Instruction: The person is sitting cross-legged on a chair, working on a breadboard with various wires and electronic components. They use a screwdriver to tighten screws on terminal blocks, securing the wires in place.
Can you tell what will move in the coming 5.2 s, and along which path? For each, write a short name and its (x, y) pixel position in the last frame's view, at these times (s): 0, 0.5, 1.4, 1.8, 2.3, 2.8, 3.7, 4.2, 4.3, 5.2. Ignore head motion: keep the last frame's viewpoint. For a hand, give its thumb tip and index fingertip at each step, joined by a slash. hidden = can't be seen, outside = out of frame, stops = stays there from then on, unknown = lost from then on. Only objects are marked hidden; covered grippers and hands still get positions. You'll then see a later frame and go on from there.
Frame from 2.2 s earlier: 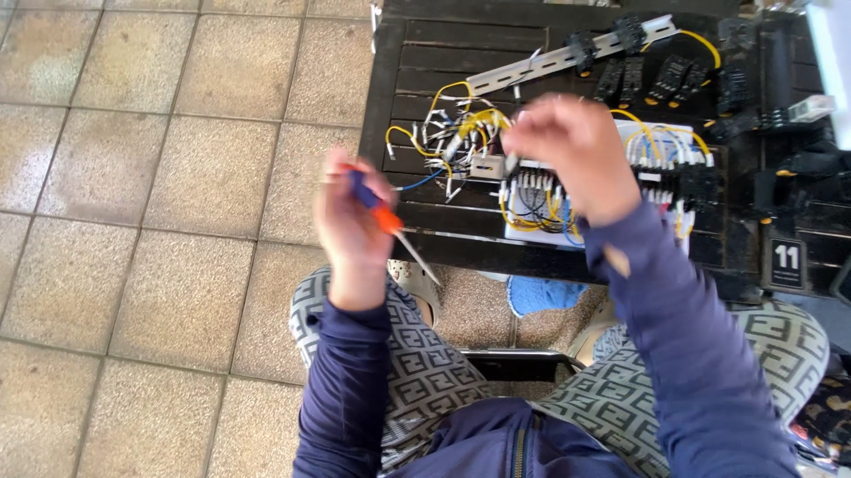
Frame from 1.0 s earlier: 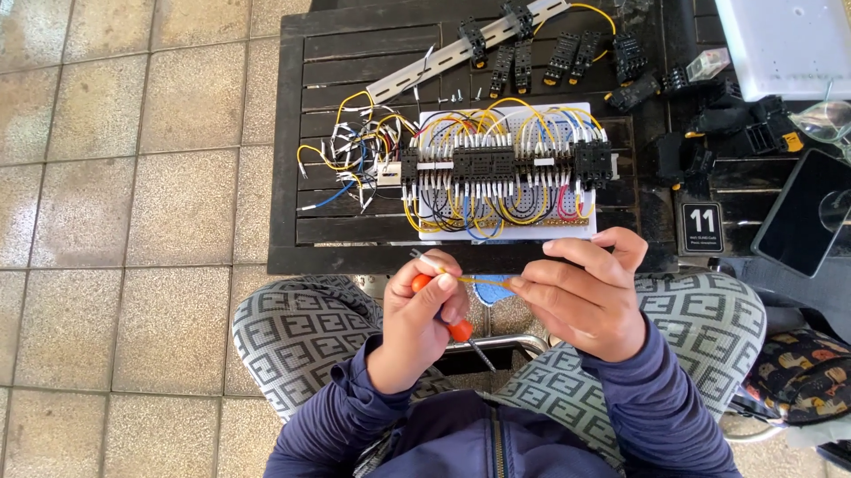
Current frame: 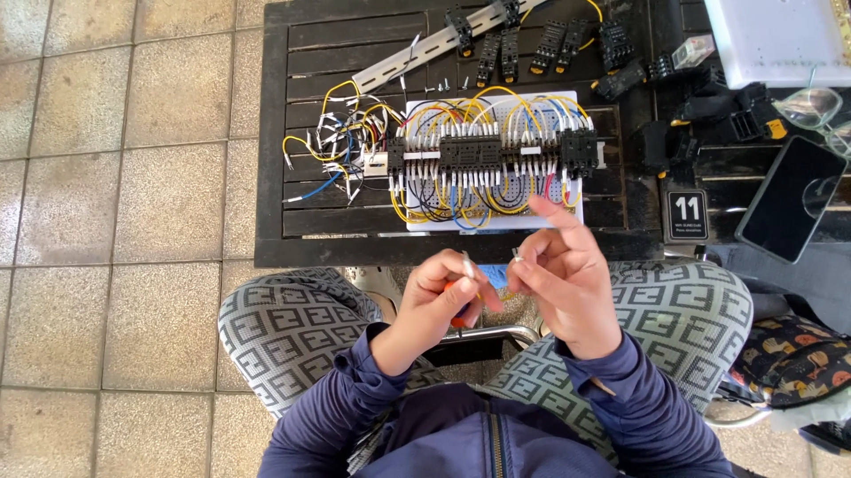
orange and blue screwdriver: (457, 319) (478, 316) (486, 301) (484, 301) (485, 302) (486, 303) (572, 149) (605, 114) (607, 116) (643, 118)
short yellow wire with white ferrules: (487, 281) (494, 270) (577, 181) (571, 182) (567, 182) (565, 184) (567, 185) hidden hidden hidden
left hand: (473, 284)/(476, 284) (493, 272)/(492, 281) (498, 250)/(506, 233) (494, 250)/(501, 236) (493, 251)/(501, 236) (495, 253)/(502, 239) (590, 149)/(584, 97) (628, 117)/(636, 70) (631, 120)/(643, 74) (641, 110)/(692, 59)
right hand: (517, 266)/(533, 200) (507, 274)/(509, 244) (581, 187)/(584, 180) (577, 186)/(577, 178) (576, 181)/(575, 175) (576, 182)/(575, 175) (578, 174)/(594, 160) stops

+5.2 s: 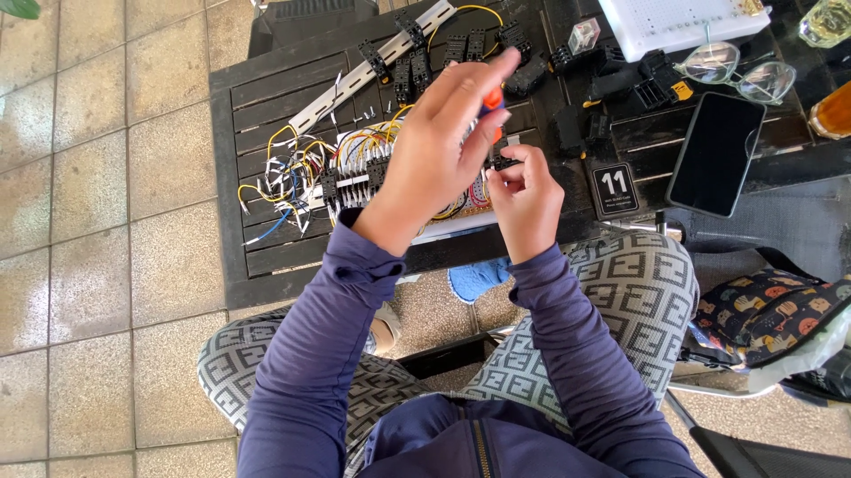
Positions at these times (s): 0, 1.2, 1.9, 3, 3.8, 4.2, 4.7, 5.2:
orange and blue screwdriver: (495, 117) (499, 117) (499, 116) (504, 115) (526, 131) (521, 134) (512, 142) (504, 141)
left hand: (497, 109)/(510, 59) (504, 120)/(514, 74) (505, 117)/(515, 72) (513, 118)/(518, 69) (533, 129)/(544, 96) (528, 132)/(539, 97) (522, 143)/(528, 108) (513, 142)/(523, 108)
right hand: (494, 174)/(505, 158) (524, 185)/(520, 177) (510, 186)/(510, 196) (511, 186)/(509, 195) (516, 192)/(514, 205) (512, 188)/(509, 200) (508, 181)/(502, 186) (508, 179)/(501, 183)

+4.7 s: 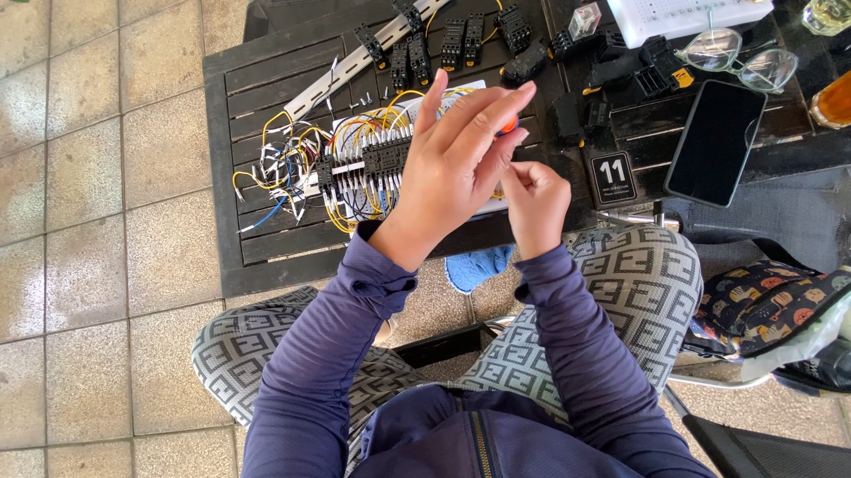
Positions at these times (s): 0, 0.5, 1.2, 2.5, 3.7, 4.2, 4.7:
orange and blue screwdriver: (508, 126) (500, 126) (506, 112) (242, 169) (250, 198) (254, 197) (313, 206)
left hand: (518, 128)/(524, 91) (510, 127)/(519, 91) (537, 111)/(537, 66) (220, 195)/(206, 203) (241, 204)/(227, 204) (242, 208)/(233, 204) (329, 227)/(309, 203)
right hand: (505, 169)/(499, 174) (505, 167)/(498, 171) (504, 167)/(498, 173) (508, 170)/(508, 168) (500, 159)/(532, 142) (500, 160)/(529, 144) (510, 162)/(537, 146)

